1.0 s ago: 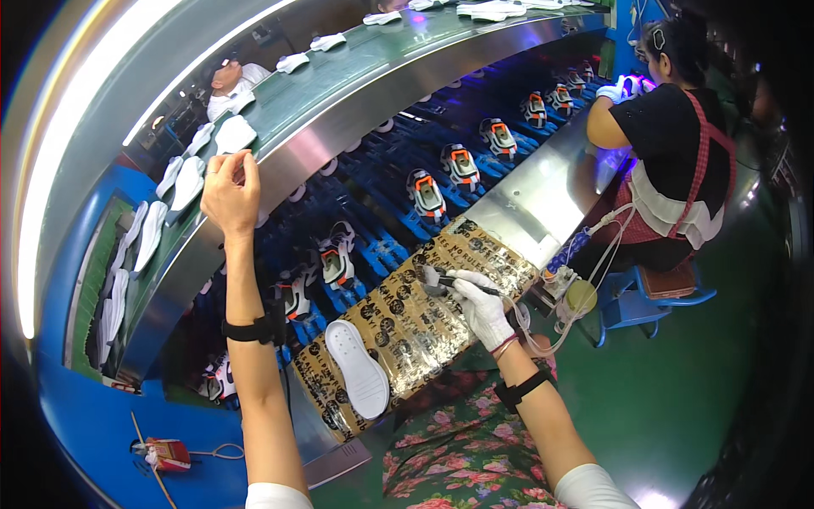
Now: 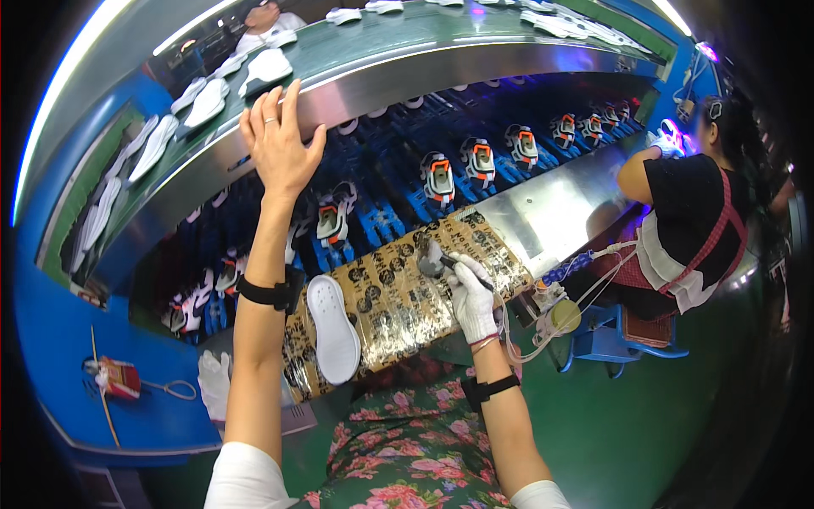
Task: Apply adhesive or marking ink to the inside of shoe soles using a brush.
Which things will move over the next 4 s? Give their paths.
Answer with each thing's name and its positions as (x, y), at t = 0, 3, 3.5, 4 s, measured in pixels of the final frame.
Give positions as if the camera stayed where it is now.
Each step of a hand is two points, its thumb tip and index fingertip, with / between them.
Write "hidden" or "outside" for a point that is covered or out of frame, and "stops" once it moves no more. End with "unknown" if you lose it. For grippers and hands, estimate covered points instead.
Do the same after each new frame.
right hand: (459, 267)/(461, 256) (484, 257)/(480, 246) (480, 260)/(479, 247) (461, 261)/(458, 251)

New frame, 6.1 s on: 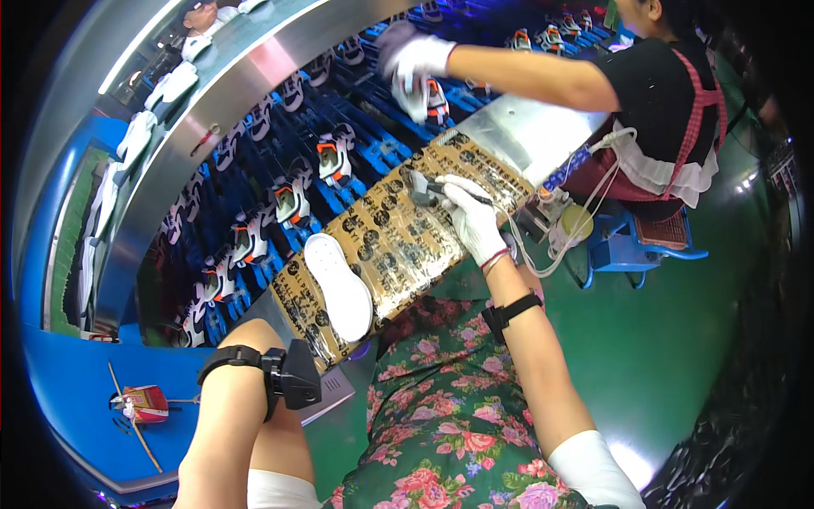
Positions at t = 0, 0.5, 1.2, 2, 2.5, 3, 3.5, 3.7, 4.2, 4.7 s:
white shoe sole: (338, 286) (338, 286) (338, 280) (225, 147) (211, 31) (214, 40) (217, 48) stops
white shoe sole: hidden hidden hidden hidden outside outside outside outside outside (350, 277)

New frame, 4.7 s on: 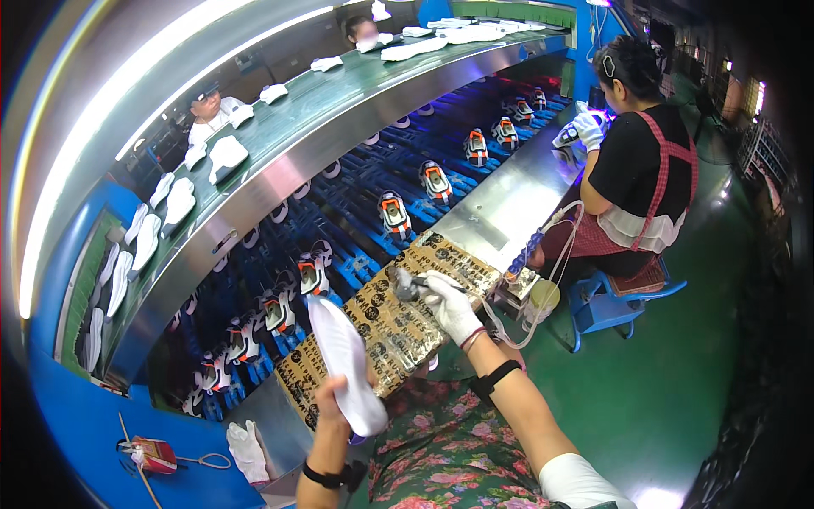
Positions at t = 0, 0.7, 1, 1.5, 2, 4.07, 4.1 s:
glue brush with hose: (426, 282) (405, 338) (403, 339) (375, 372) (386, 350) (416, 397) (417, 392)
white shoe sole: (346, 363) (402, 369) (394, 362) (386, 359) (388, 363) (388, 346) (383, 341)
left hand: (342, 378)/(357, 357) (355, 361)/(413, 346) (349, 360)/(397, 332) (351, 365)/(400, 336) (346, 360)/(395, 337) (358, 315)/(413, 326) (352, 315)/(406, 321)
right hand: (433, 281)/(430, 273) (411, 342)/(407, 330) (410, 348)/(405, 332) (398, 379)/(381, 370) (402, 376)/(389, 366) (414, 396)/(407, 389) (416, 392)/(410, 385)

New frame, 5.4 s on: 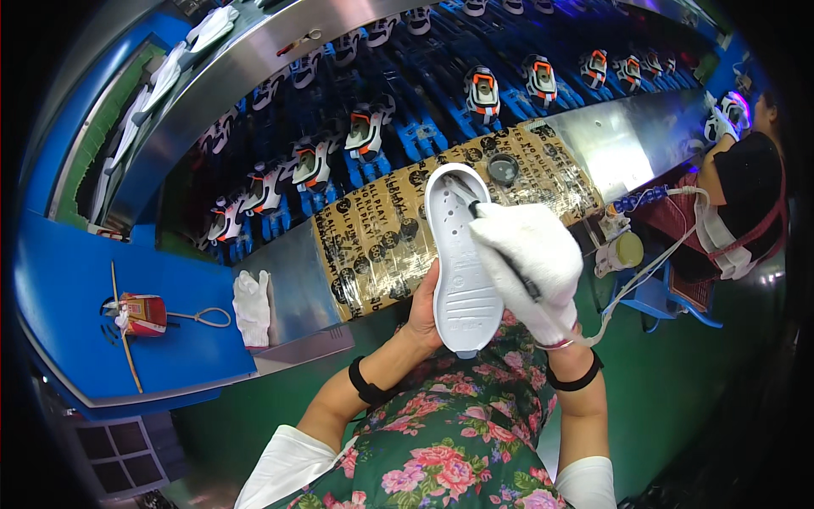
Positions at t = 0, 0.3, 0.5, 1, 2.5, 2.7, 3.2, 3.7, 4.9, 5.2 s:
glue brush with hose: (482, 214) (471, 250) (462, 260) (482, 257) (459, 328) (474, 301) (498, 282) (518, 236) (550, 234) (556, 233)
white shoe sole: (462, 260) (453, 268) (451, 256) (433, 230) (480, 208) (486, 208) (477, 195) (472, 238) outside outside
left hand: (430, 257)/(479, 251) (422, 262)/(471, 254) (422, 253)/(474, 244) (402, 227)/(461, 208) (436, 203)/(502, 210) (444, 201)/(504, 208) (441, 184)/(503, 196) (442, 222)/(490, 228) outside outside
right hand: (489, 252)/(485, 232) (480, 279)/(477, 264) (471, 291)/(464, 277) (481, 287)/(484, 273) (479, 349)/(474, 338) (486, 340)/(478, 331) (508, 296)/(508, 281) (518, 259)/(516, 247) (554, 234)/(558, 226) (562, 239)/(563, 230)

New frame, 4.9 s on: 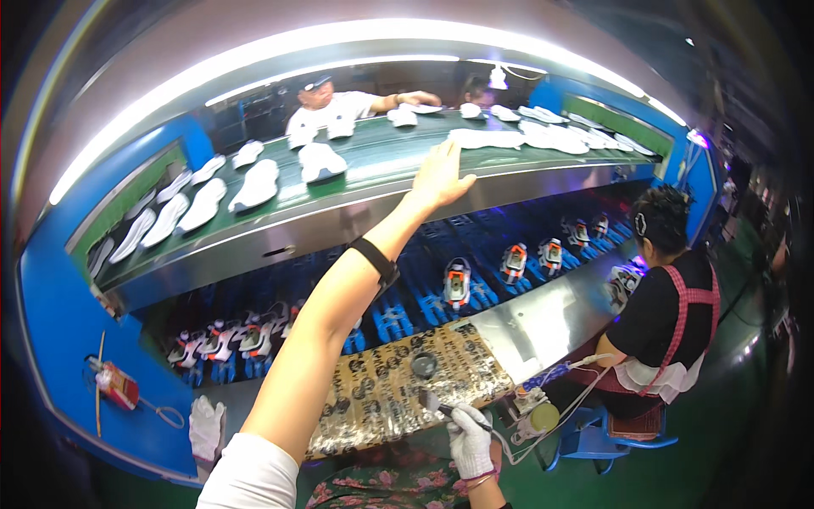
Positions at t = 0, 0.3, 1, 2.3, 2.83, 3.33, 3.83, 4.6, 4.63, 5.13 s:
glue brush with hose: (454, 414) (461, 413) (448, 408) (402, 402) (388, 413) (369, 445) (379, 438) (365, 468) (364, 472) (396, 453)
white shoe sole: (486, 139) (494, 141) (387, 157) (386, 419) (380, 429) (369, 421) (359, 410) (369, 407) (368, 409) (378, 404)
left hand: (477, 177)/(459, 139) (492, 159)/(466, 129) (340, 168)/(346, 163) (344, 402)/(402, 396) (343, 413)/(399, 409) (334, 411)/(389, 413) (319, 394)/(378, 402) (329, 377)/(390, 394) (330, 377)/(391, 396) (349, 375)/(399, 399)
right hand: (457, 413)/(462, 407) (466, 417)/(468, 409) (451, 408)/(453, 401) (406, 415)/(408, 402) (394, 430)/(390, 422) (375, 461)/(368, 450) (383, 461)/(380, 451) (373, 483)/(369, 474) (373, 484)/(368, 475) (399, 457)/(397, 448)

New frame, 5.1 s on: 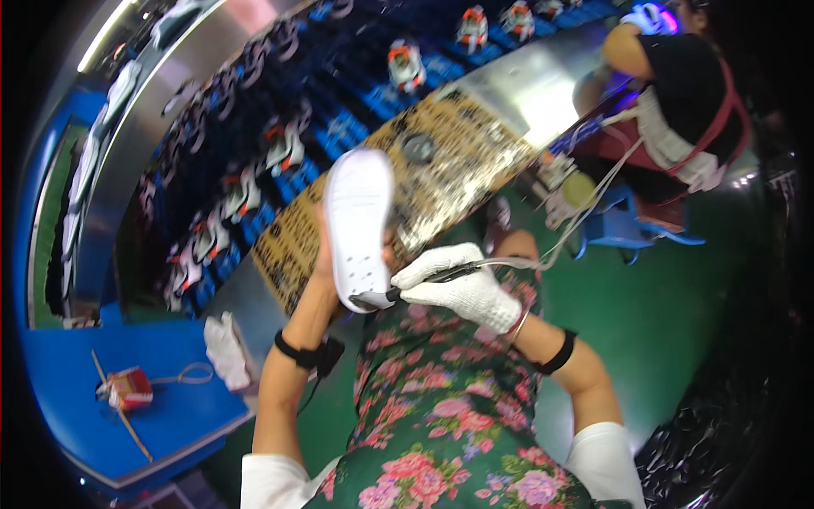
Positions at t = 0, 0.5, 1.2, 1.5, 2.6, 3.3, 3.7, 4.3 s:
glue brush with hose: (404, 289) (421, 248) (393, 219) (366, 279) (399, 273) (390, 293) (390, 300) (384, 336)
white shoe sole: (359, 229) (334, 276) (397, 261) (384, 263) (349, 228) (361, 216) (384, 218) (387, 203)
left hand: (312, 208)/(384, 211) (282, 280)/(335, 251) (356, 270)/(419, 245) (358, 273)/(407, 250) (312, 242)/(369, 198) (316, 226)/(383, 197) (328, 223)/(399, 204) (329, 220)/(400, 191)
right hand: (410, 294)/(404, 281) (429, 246)/(426, 234) (414, 243)/(404, 225) (394, 299)/(376, 287) (414, 293)/(408, 283) (408, 316)/(402, 310) (419, 326)/(405, 318) (409, 354)/(398, 347)

